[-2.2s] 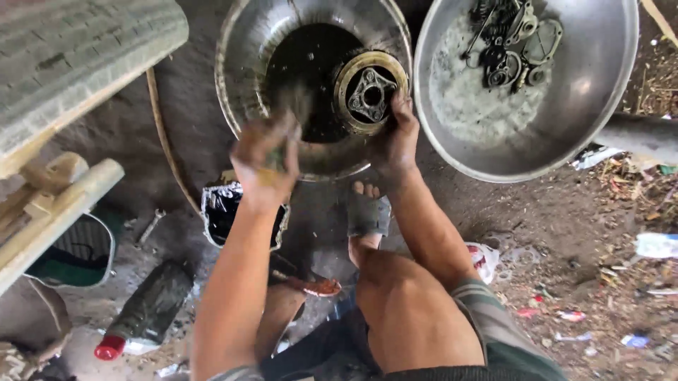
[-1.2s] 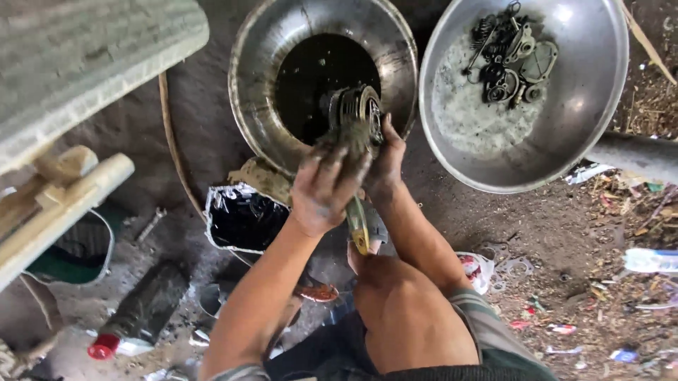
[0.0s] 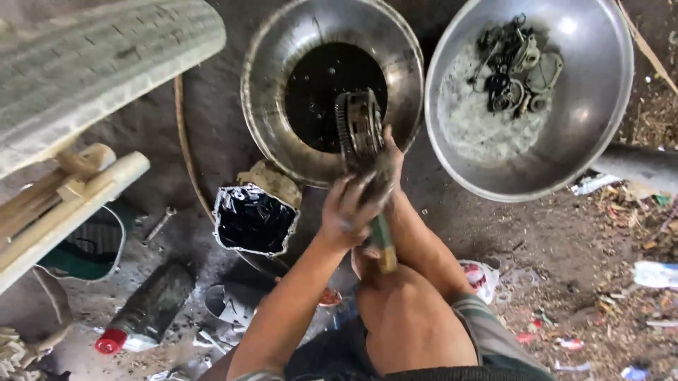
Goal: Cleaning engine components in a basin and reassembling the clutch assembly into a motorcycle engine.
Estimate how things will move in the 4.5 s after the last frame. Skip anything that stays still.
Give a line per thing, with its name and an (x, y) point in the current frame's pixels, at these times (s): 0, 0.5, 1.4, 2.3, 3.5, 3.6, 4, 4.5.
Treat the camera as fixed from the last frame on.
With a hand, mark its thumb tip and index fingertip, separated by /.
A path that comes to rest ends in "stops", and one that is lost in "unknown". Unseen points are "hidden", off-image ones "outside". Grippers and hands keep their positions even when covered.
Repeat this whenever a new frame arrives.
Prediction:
round geared clutch assembly: (359, 129) (368, 143) (367, 138) (372, 145) (352, 136) (359, 139) (374, 125) (388, 141)
paintbrush with green and yellow handle: (378, 217) (284, 157) (401, 204) (353, 145) (375, 188) (363, 214) (356, 185) (302, 174)
left hand: (356, 205)/(373, 180) (308, 148)/(302, 139) (396, 182)/(416, 165) (335, 139)/(337, 141) (380, 175)/(390, 153) (358, 201)/(368, 175) (361, 196)/(361, 163) (325, 161)/(320, 145)
right hand: (397, 138)/(378, 140) (411, 145)/(379, 162) (413, 146)/(384, 133) (406, 146)/(383, 132) (406, 145)/(386, 133) (415, 141)/(394, 133) (419, 148)/(401, 134) (423, 147)/(409, 129)

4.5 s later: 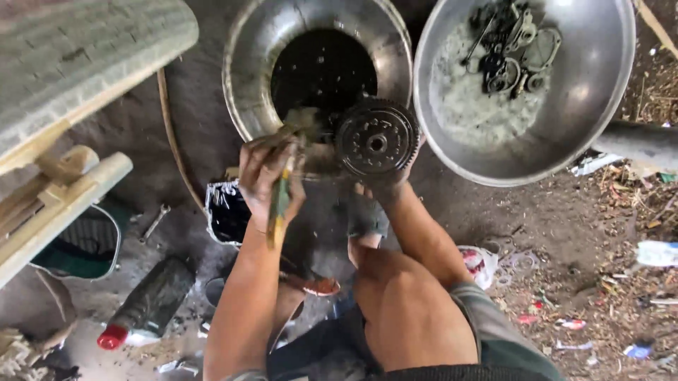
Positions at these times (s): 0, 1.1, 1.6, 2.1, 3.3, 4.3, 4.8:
round geared clutch assembly: (376, 140) (352, 115) (381, 131) (362, 159) (343, 147) (346, 133) (345, 115)
paintbrush with green and yellow handle: (284, 178) (298, 202) (260, 153) (307, 147) (359, 163) (257, 145) (334, 180)
left hand: (307, 164)/(301, 148) (323, 173)/(322, 162) (309, 143)/(293, 131) (345, 137)/(332, 120) (355, 160)/(358, 163) (290, 125)/(269, 117) (331, 158)/(332, 143)
right hand: (412, 144)/(396, 127) (414, 128)/(395, 122) (403, 141)/(380, 126) (392, 149)/(362, 114) (333, 145)/(338, 115) (386, 125)/(351, 125) (388, 125)/(363, 119)

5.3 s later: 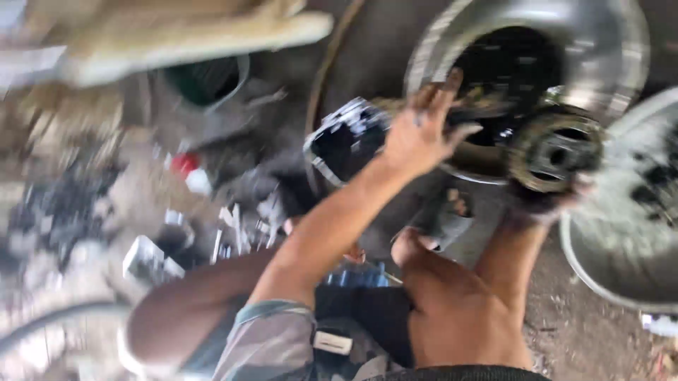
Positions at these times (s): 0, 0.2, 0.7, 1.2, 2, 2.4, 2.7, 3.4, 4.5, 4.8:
round geared clutch assembly: (554, 151) (535, 135) (554, 95) (492, 80) (474, 88) (464, 93) (463, 90) (481, 56) (474, 68) (481, 68)
paintbrush with green and yellow handle: (461, 104) (441, 55) (441, 55) hidden hidden hidden hidden hidden hidden hidden
gray plastic bottle with red cap: (217, 153) (217, 153) (208, 152) (278, 104) (294, 29) (284, 41) (276, 52) (298, 96) (293, 95) (282, 100)
left hand: (464, 132)/(452, 100) (292, 183)/(288, 166) (222, 161)/(196, 157) (327, 104)/(332, 64) (419, 51)/(406, 20) (402, 45)/(387, 29) (389, 66)/(362, 51) (381, 96)/(370, 54) (371, 81)/(358, 49) (361, 81)/(342, 48)
right hand: (545, 154)/(541, 140) (562, 161)/(562, 152) (576, 117)/(597, 48) (469, 107)/(491, 51) (455, 101)/(482, 41) (468, 79)/(498, 28) (478, 71)/(492, 29) (503, 55)/(539, 6) (447, 98)/(502, 26) (462, 90)/(506, 35)

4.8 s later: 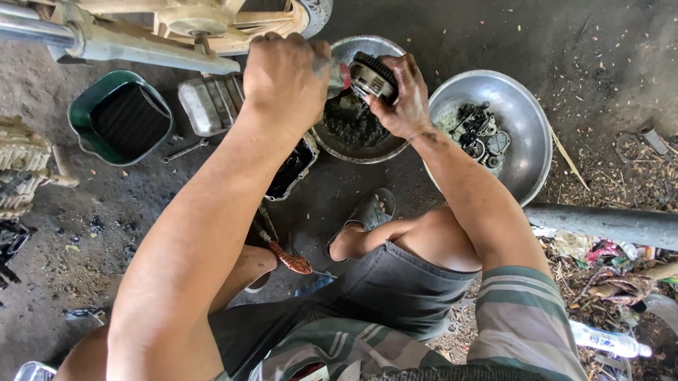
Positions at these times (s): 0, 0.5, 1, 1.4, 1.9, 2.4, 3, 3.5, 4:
round geared clutch assembly: (373, 79) (361, 98) (370, 87) (385, 67) (389, 57) (401, 42) (408, 50) (406, 53) (388, 53)
gray plastic bottle with red cap: (249, 97) (245, 61) (241, 48) (254, 37) (260, 43) (268, 45) (246, 24) (253, 28) (243, 32)
left hand: (307, 80)/(294, 58) (321, 57)/(310, 45) (314, 43)/(314, 7) (342, 47)/(328, 34) (335, 54)/(324, 37) (350, 40)/(341, 28) (335, 24)/(318, 18) (341, 24)/(330, 16) (334, 31)/(324, 35)
right hand: (365, 93)/(381, 61) (361, 110)/(362, 76) (393, 84)/(390, 62) (411, 63)/(389, 53) (409, 60)/(384, 56) (409, 77)/(381, 55) (424, 86)/(378, 51) (421, 87)/(384, 55) (402, 59)/(390, 48)

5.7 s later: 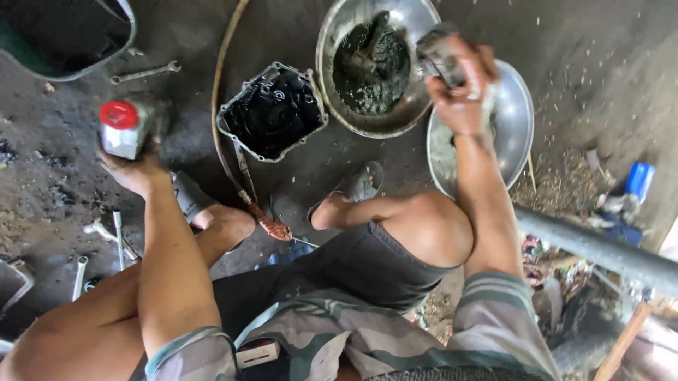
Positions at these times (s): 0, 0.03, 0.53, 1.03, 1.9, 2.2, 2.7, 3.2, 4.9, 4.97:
round geared clutch assembly: (443, 58) (451, 55) (454, 72) (441, 72) (279, 122) (271, 117) (271, 121) stops
paintbrush with green and yellow handle: (368, 48) (368, 48) (368, 48) (368, 48) (368, 48) (368, 48) (368, 48) (368, 48) (393, 98) (401, 89)
black oily engine part: hidden hidden hidden (239, 129) (178, 139) (187, 137) (297, 86) (421, 141) (410, 109) (402, 112)
left hand: (121, 149)/(103, 139) (141, 148)/(99, 145) (261, 153)/(258, 135) (252, 151)/(254, 145) (200, 128)/(181, 129) (210, 128)/(192, 120) (267, 101)/(263, 100) (370, 80)/(363, 48) (393, 111)/(382, 99) (406, 98)/(400, 87)
right hand: (429, 74)/(447, 37) (437, 77)/(454, 36) (444, 82)/(466, 46) (422, 82)/(426, 55) (269, 139)/(245, 132) (247, 135)/(236, 128) (329, 149)/(325, 114) (433, 137)/(422, 131) (434, 104)/(411, 93) (423, 106)/(408, 98)

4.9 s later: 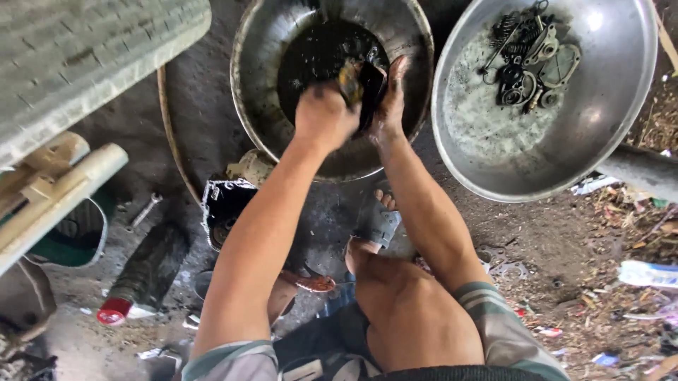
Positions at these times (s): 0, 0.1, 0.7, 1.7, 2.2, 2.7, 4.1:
paintbrush with green and yellow handle: (349, 83) (342, 75) (329, 70) (341, 81) (284, 71) (341, 99) (325, 132)
left hand: (356, 102)/(336, 92) (356, 84)/(342, 71) (357, 85)/(348, 62) (357, 102)/(341, 92) (315, 78)/(302, 87) (355, 96)/(348, 76) (349, 114)/(345, 112)
right hand: (403, 63)/(362, 69) (394, 68)/(368, 68) (399, 59)/(370, 53) (386, 61)/(371, 57) (398, 54)/(379, 68) (395, 65)/(375, 61) (399, 62)/(386, 68)

